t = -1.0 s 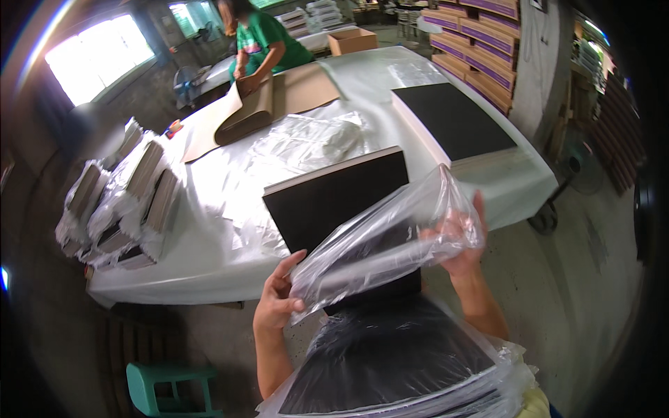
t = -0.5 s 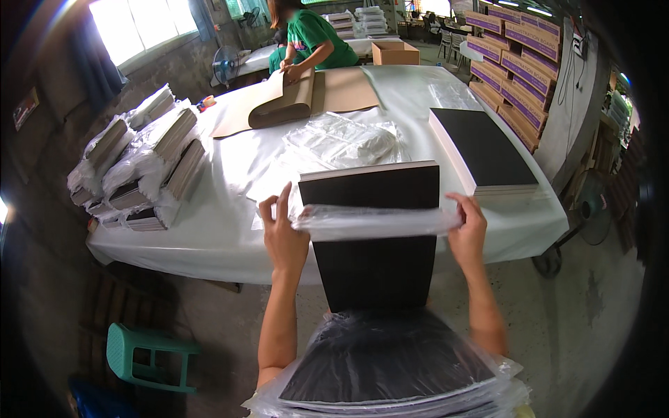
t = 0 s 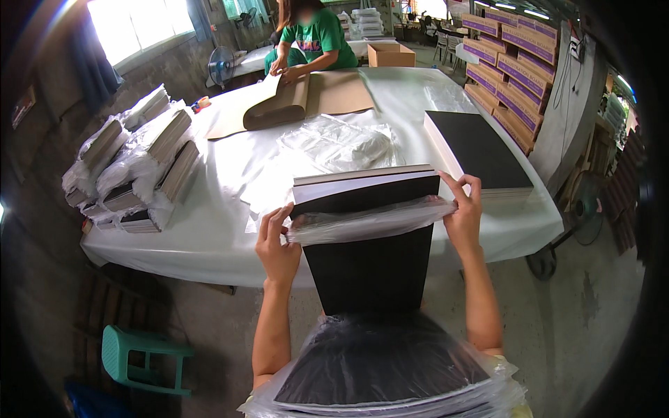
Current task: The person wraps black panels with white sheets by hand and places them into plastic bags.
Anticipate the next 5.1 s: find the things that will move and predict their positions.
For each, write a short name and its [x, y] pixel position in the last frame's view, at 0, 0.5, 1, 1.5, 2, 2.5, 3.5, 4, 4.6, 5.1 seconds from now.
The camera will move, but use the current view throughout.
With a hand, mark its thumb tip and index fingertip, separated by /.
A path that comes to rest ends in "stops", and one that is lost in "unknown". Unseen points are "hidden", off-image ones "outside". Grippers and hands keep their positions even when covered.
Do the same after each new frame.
black panel with white backing: [368, 249] [352, 281] [376, 293] [380, 353] [384, 365] stops
clear plastic bag: [371, 223] [350, 248] [376, 293] [377, 354] [384, 365] stops
clear plastic bag: hidden hidden hidden hidden hidden [280, 212] [296, 263] [364, 283] [376, 287] [398, 284]
left hand: [286, 234]/[288, 204] [292, 240]/[297, 236] [317, 298]/[321, 284] [322, 309]/[324, 306] [301, 299]/[294, 294] [307, 251]/[304, 237] [342, 237]/[349, 253] [368, 250]/[363, 254] [368, 252]/[365, 255] [384, 313]/[386, 298]
right hand: [437, 197]/[444, 173] [465, 222]/[467, 209] [452, 282]/[444, 271] [423, 308]/[423, 296] [418, 310]/[422, 288] [419, 310]/[423, 293] [433, 291]/[432, 259] [388, 244]/[386, 219] [388, 247]/[384, 261] [434, 214]/[431, 244]

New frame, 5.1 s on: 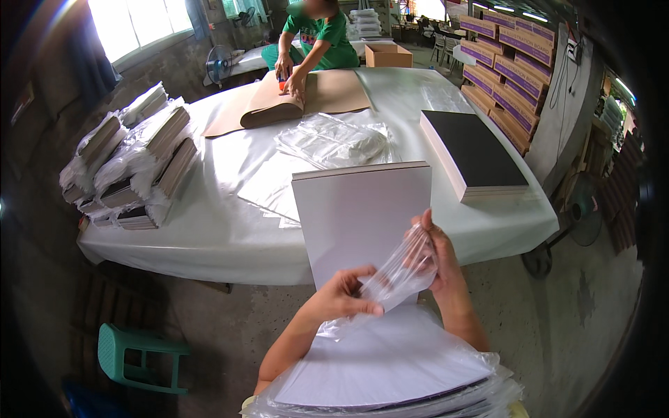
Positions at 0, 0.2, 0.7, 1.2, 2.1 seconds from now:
clear plastic bag: [395, 277] [406, 283] [348, 299] [403, 277] [402, 274]
left hand: [381, 306]/[383, 292] [355, 328]/[354, 324] [256, 278]/[283, 256] [338, 313]/[352, 313] [330, 342]/[351, 303]
right hand: [431, 208]/[427, 238] [475, 193]/[469, 221] [429, 294]/[413, 287] [483, 224]/[440, 211] [496, 246]/[451, 228]

